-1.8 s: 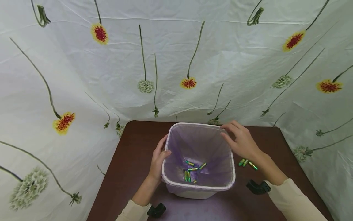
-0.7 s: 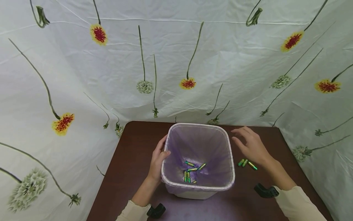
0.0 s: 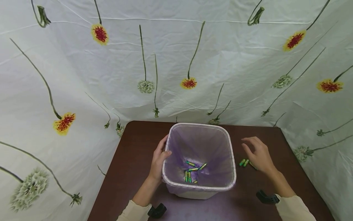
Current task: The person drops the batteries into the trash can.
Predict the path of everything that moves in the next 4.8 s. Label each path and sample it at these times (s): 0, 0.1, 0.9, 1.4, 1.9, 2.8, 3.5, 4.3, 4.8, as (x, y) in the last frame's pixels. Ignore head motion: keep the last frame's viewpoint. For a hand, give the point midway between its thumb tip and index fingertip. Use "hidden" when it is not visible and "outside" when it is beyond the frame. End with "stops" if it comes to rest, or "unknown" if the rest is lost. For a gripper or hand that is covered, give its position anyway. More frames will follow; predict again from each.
green and gold battery: (252, 165) (252, 165) (252, 165) (254, 165) (255, 164) (255, 157) (256, 148) (259, 137) (255, 133)
right hand: (235, 142) (237, 144) (243, 158) (246, 166) (251, 165) (250, 159) (250, 149) (253, 138) (250, 134)

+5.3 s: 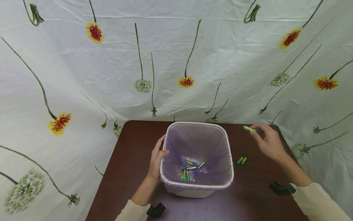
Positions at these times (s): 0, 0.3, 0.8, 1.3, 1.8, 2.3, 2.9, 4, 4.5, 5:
green and gold battery: (249, 129) (244, 126) (223, 125) (206, 128) (194, 161) stops
right hand: (244, 130) (238, 128) (217, 127) (203, 126) (212, 125) (220, 127) (230, 133) (237, 151) (237, 155) (238, 161)

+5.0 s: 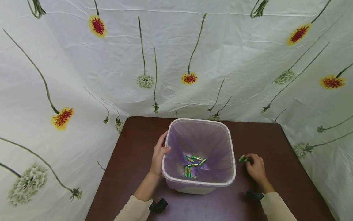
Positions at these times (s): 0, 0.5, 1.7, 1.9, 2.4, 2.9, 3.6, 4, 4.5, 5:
green and gold battery: (246, 160) (249, 162) (254, 149) (253, 145) (249, 138) (242, 127) (221, 126) (211, 126) (188, 155) (188, 155)
right hand: (240, 159) (241, 161) (246, 148) (245, 146) (239, 137) (233, 127) (211, 127) (202, 128) (202, 120) (213, 127)

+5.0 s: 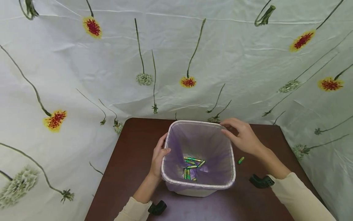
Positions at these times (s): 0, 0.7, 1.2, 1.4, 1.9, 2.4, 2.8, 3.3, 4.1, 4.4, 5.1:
green and gold battery: (241, 160) (241, 160) (241, 160) (241, 160) (241, 160) (241, 160) (244, 157) (245, 157) (248, 153) (251, 146) (251, 135)
right hand: (214, 129) (228, 129) (231, 132) (232, 133) (237, 138) (236, 149) (237, 158) (237, 157) (240, 153) (242, 147) (242, 136)

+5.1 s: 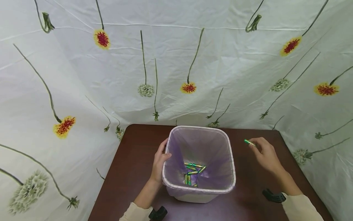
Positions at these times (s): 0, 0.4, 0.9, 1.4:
green and gold battery: (249, 143) (244, 137) (233, 135) (218, 134)
right hand: (241, 144) (235, 138) (225, 135) (210, 135)

